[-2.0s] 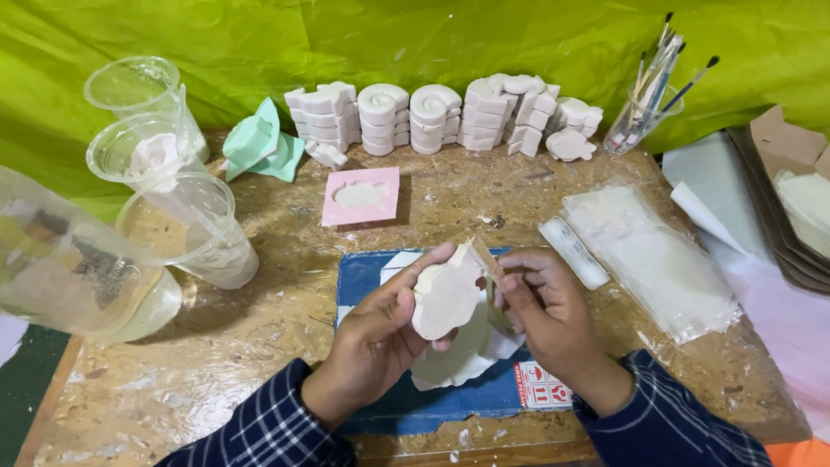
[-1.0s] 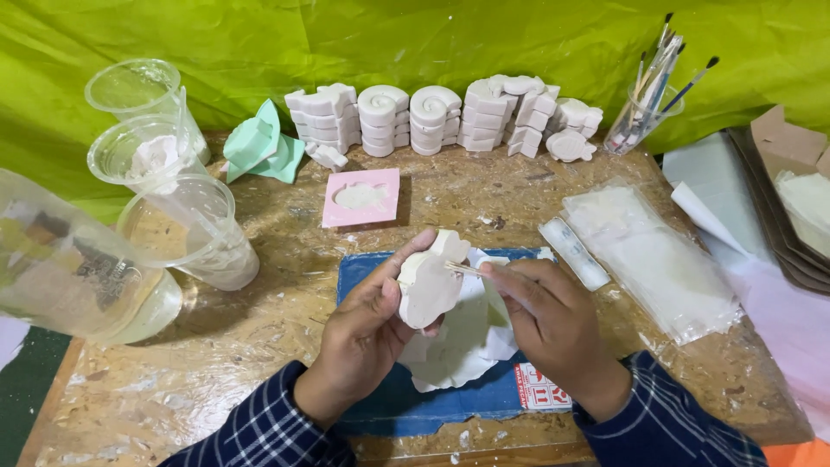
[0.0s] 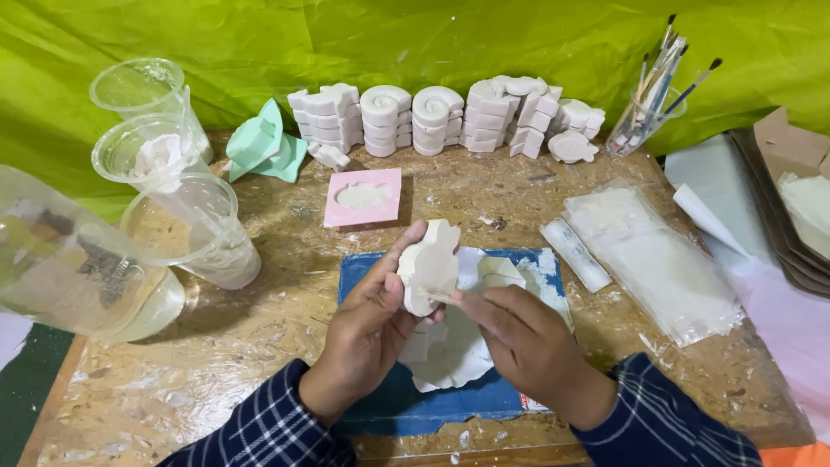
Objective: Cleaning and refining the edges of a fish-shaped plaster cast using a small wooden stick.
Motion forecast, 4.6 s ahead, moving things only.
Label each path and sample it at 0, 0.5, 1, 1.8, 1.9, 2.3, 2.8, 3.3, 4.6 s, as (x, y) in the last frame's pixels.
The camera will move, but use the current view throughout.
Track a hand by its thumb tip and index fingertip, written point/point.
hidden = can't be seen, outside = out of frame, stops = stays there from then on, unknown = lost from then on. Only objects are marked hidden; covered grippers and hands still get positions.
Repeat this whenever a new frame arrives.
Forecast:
white fish-shaped plaster cast: (429, 267) (439, 276) (454, 280) (451, 280) (453, 281) (449, 279) (450, 282) (453, 283) (459, 295)
small wooden stick: (449, 298) (471, 272) (498, 306) (541, 323) (538, 335) (534, 335) (505, 347) (504, 347) (544, 340)
left hand: (395, 277)/(423, 226) (415, 289)/(434, 237) (465, 328)/(461, 268) (466, 330)/(455, 265) (468, 332)/(457, 266) (466, 331)/(452, 264) (468, 332)/(457, 265) (468, 334)/(458, 269) (471, 345)/(447, 263)
right hand: (478, 317)/(463, 294) (496, 295)/(481, 267) (498, 322)/(495, 280) (500, 316)/(499, 303) (497, 324)/(488, 300) (498, 319)/(490, 301) (478, 325)/(469, 303) (476, 323)/(477, 307) (514, 320)/(509, 281)

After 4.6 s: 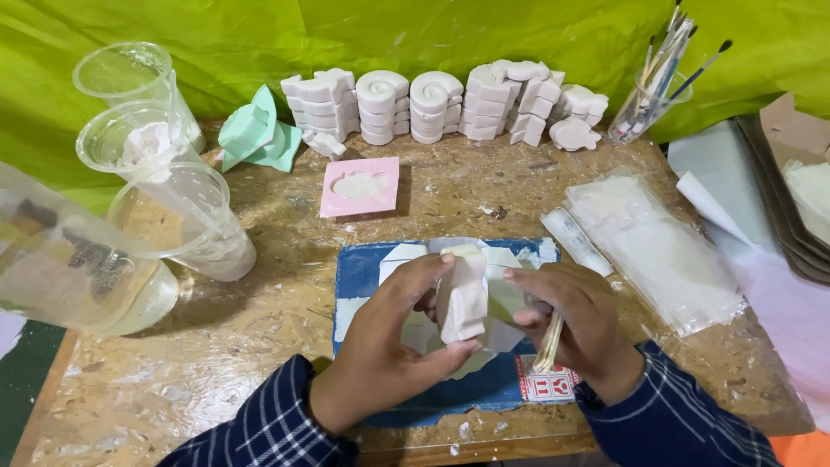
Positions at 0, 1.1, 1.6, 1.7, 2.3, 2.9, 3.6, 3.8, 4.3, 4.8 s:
white fish-shaped plaster cast: (463, 294) (421, 249) (428, 265) (429, 265) (443, 283) (444, 273) (443, 285) (440, 282) (439, 277) (427, 272)
small wooden stick: (550, 340) (499, 246) (488, 268) (497, 253) (490, 246) stops
left hand: (475, 345)/(450, 262) (427, 282)/(396, 205) (441, 300)/(415, 215) (439, 300)/(416, 216) (466, 329)/(437, 230) (446, 309)/(440, 235) (439, 300)/(429, 260) (439, 299)/(426, 257) (450, 313)/(426, 265) (445, 312)/(391, 230)
right hand: (519, 318)/(513, 278) (518, 260)/(508, 239) (518, 277)/(489, 258) (523, 266)/(503, 237) (493, 312)/(478, 238) (481, 327)/(482, 267) (492, 298)/(485, 283) (482, 314)/(467, 286) (510, 297)/(495, 288) (502, 366)/(454, 283)

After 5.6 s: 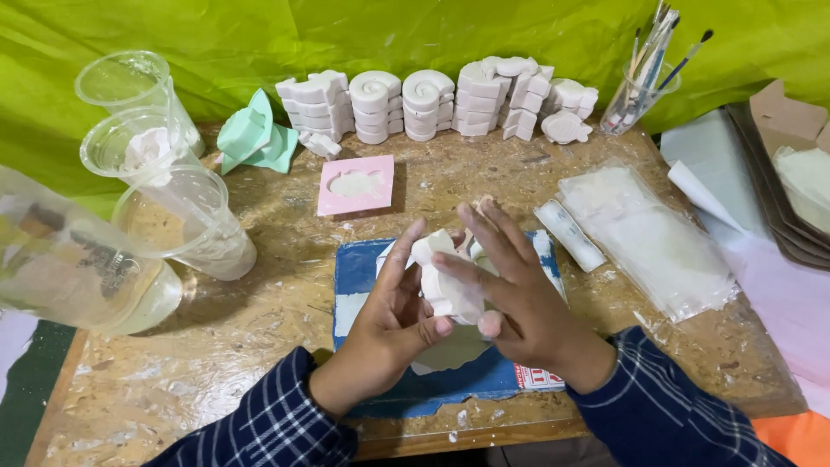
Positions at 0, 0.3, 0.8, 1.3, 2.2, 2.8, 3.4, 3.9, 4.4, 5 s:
white fish-shaped plaster cast: (447, 276) (454, 282) (462, 298) (463, 287) (439, 293) (425, 280) (429, 282) (430, 281) (424, 271) (414, 269)
left hand: (454, 319)/(421, 221) (460, 327)/(434, 225) (465, 333)/(461, 251) (451, 311)/(456, 267) (438, 319)/(429, 258) (431, 308)/(415, 257) (439, 309)/(417, 263) (440, 307)/(417, 262) (432, 286)/(415, 251) (427, 277)/(409, 247)
right hand: (496, 319)/(446, 246) (487, 323)/(441, 255) (483, 300)/(455, 270) (496, 299)/(519, 277) (485, 352)/(484, 275) (516, 312)/(480, 252) (479, 282)/(476, 259) (491, 269)/(488, 246) (477, 333)/(447, 286) (489, 291)/(470, 226)

